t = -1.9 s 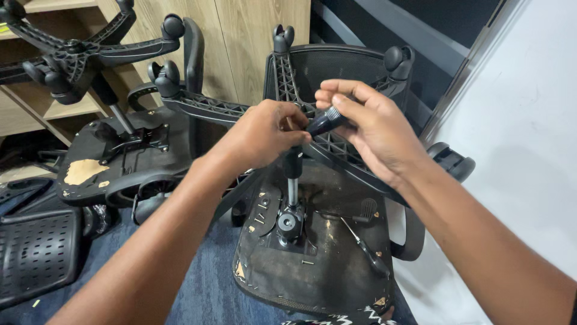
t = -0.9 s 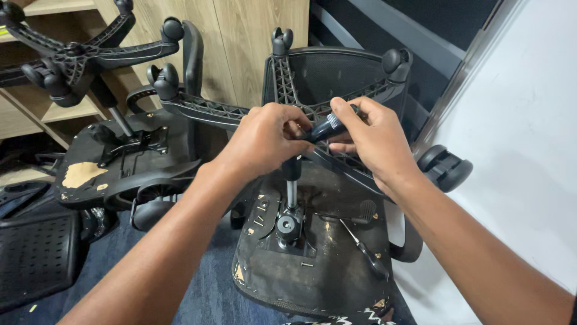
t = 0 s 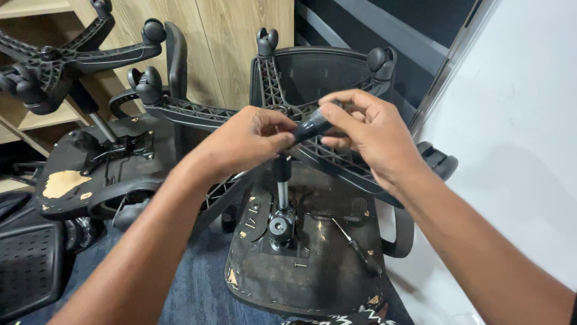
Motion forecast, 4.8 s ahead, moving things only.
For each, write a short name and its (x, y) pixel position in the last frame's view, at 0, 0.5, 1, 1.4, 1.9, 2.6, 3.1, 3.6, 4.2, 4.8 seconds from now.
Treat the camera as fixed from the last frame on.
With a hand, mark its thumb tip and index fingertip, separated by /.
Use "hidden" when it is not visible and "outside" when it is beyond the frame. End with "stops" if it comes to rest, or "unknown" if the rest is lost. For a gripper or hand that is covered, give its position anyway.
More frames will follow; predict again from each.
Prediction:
left hand: (295, 140)/(302, 132) (291, 139)/(296, 131) (298, 150)/(295, 141) (295, 146)/(291, 130) (295, 146)/(289, 132) (287, 146)/(285, 132) (290, 147)/(290, 136) stops
right hand: (327, 108)/(321, 105) (329, 109)/(314, 101) (325, 117)/(312, 118) (323, 123)/(315, 106) (323, 115)/(312, 102) (325, 120)/(312, 105) (326, 118)/(315, 108) stops

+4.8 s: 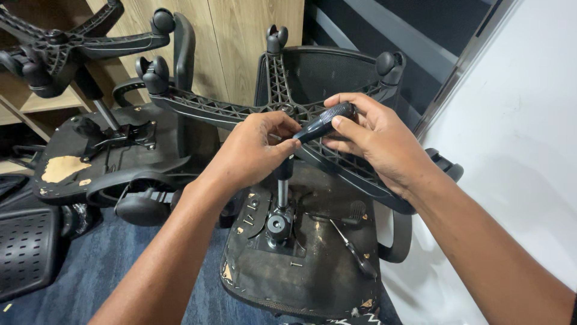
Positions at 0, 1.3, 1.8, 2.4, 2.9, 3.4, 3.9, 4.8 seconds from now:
black-handled screwdriver with ribbed grip: (308, 133) (307, 128) (302, 122) (299, 121) (303, 124) stops
left hand: (298, 144)/(298, 133) (295, 145)/(294, 127) (288, 137)/(285, 123) (294, 143)/(286, 124) (297, 145)/(291, 127) (299, 143)/(295, 123) stops
right hand: (335, 119)/(325, 106) (330, 108)/(325, 97) (322, 104)/(318, 88) (324, 101)/(309, 79) (317, 96)/(310, 96) (321, 104)/(312, 104) (323, 108)/(317, 106) (325, 116)/(312, 101)

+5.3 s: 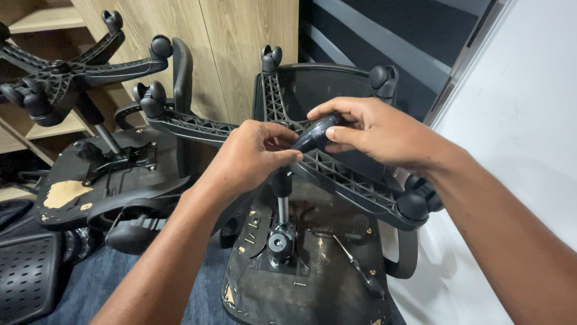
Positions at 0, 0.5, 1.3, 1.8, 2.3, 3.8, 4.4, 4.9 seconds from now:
black-handled screwdriver with ribbed grip: (307, 140) (304, 143) (300, 143) (300, 139) (300, 141) (302, 145) (305, 150) (313, 151)
left hand: (298, 158)/(296, 140) (290, 165)/(287, 147) (296, 165)/(287, 144) (297, 161)/(285, 140) (297, 164)/(281, 147) (297, 164)/(293, 145) (301, 167)/(294, 147) (306, 167)/(303, 150)
right hand: (328, 133)/(313, 122) (323, 117)/(337, 146) (320, 132)/(306, 121) (314, 125)/(301, 118) (315, 122)/(303, 114) (314, 138)/(302, 113) (325, 132)/(313, 131) (330, 128)/(322, 140)

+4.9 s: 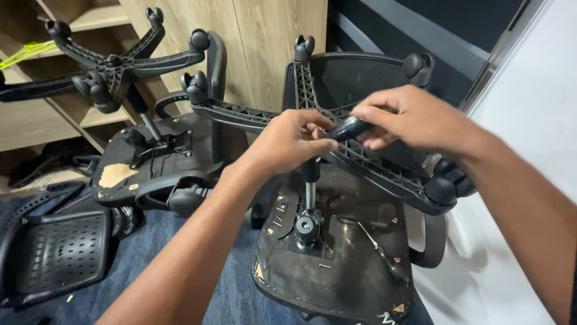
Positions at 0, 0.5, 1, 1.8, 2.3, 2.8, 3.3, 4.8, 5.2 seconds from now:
black-handled screwdriver with ribbed grip: (342, 133) (343, 136) (342, 140) (345, 141) (339, 130) (342, 128) (341, 124) (336, 116) (338, 114)
left hand: (334, 148)/(331, 132) (333, 146)/(332, 138) (335, 150)/(337, 141) (331, 147)/(336, 143) (325, 148)/(331, 130) (332, 148)/(334, 133) (329, 142)/(331, 126) (324, 139)/(323, 128) (326, 133)/(321, 124)
right hand: (359, 110)/(350, 123) (363, 124)/(354, 126) (360, 121)/(355, 131) (362, 143)/(349, 132) (367, 115)/(361, 121) (371, 105)/(370, 118) (366, 101)/(360, 102) (355, 84)/(352, 103) (363, 93)/(348, 87)

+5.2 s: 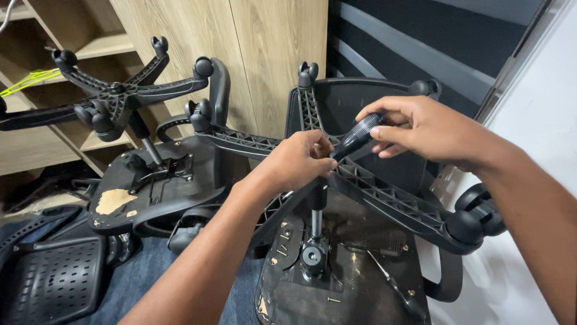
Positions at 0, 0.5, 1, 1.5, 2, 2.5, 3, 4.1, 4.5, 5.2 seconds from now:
left hand: (333, 166)/(328, 156) (337, 161)/(341, 157) (342, 160)/(339, 150) (334, 159)/(334, 151) (335, 158)/(331, 148) (337, 160)/(334, 146) (342, 158)/(341, 153) (339, 162)/(333, 144) (332, 159)/(333, 151) (333, 163)/(329, 144)
right hand: (371, 129)/(355, 122) (368, 129)/(354, 127) (368, 118)/(356, 125) (370, 118)/(356, 121) (368, 120)/(355, 110) (360, 126)/(344, 113) (360, 113)/(362, 130) (361, 112)/(373, 133) (361, 116)/(352, 115) (358, 108)/(354, 124)

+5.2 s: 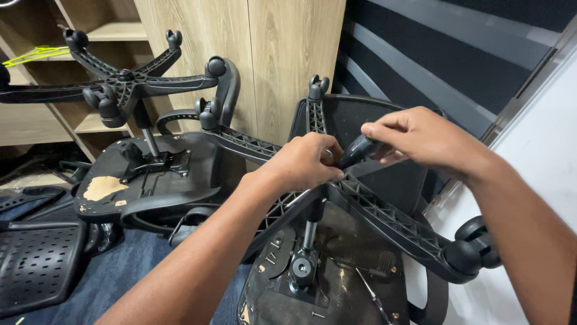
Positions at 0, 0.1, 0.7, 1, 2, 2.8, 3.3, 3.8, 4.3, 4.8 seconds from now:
right hand: (370, 128)/(363, 142) (369, 137)/(360, 126) (366, 142)/(354, 132) (362, 133)/(361, 144) (365, 142)/(352, 135) (364, 141)/(357, 144) (360, 134)/(360, 143) (358, 132)/(360, 147) (358, 131)/(361, 149) (361, 132)/(368, 156)

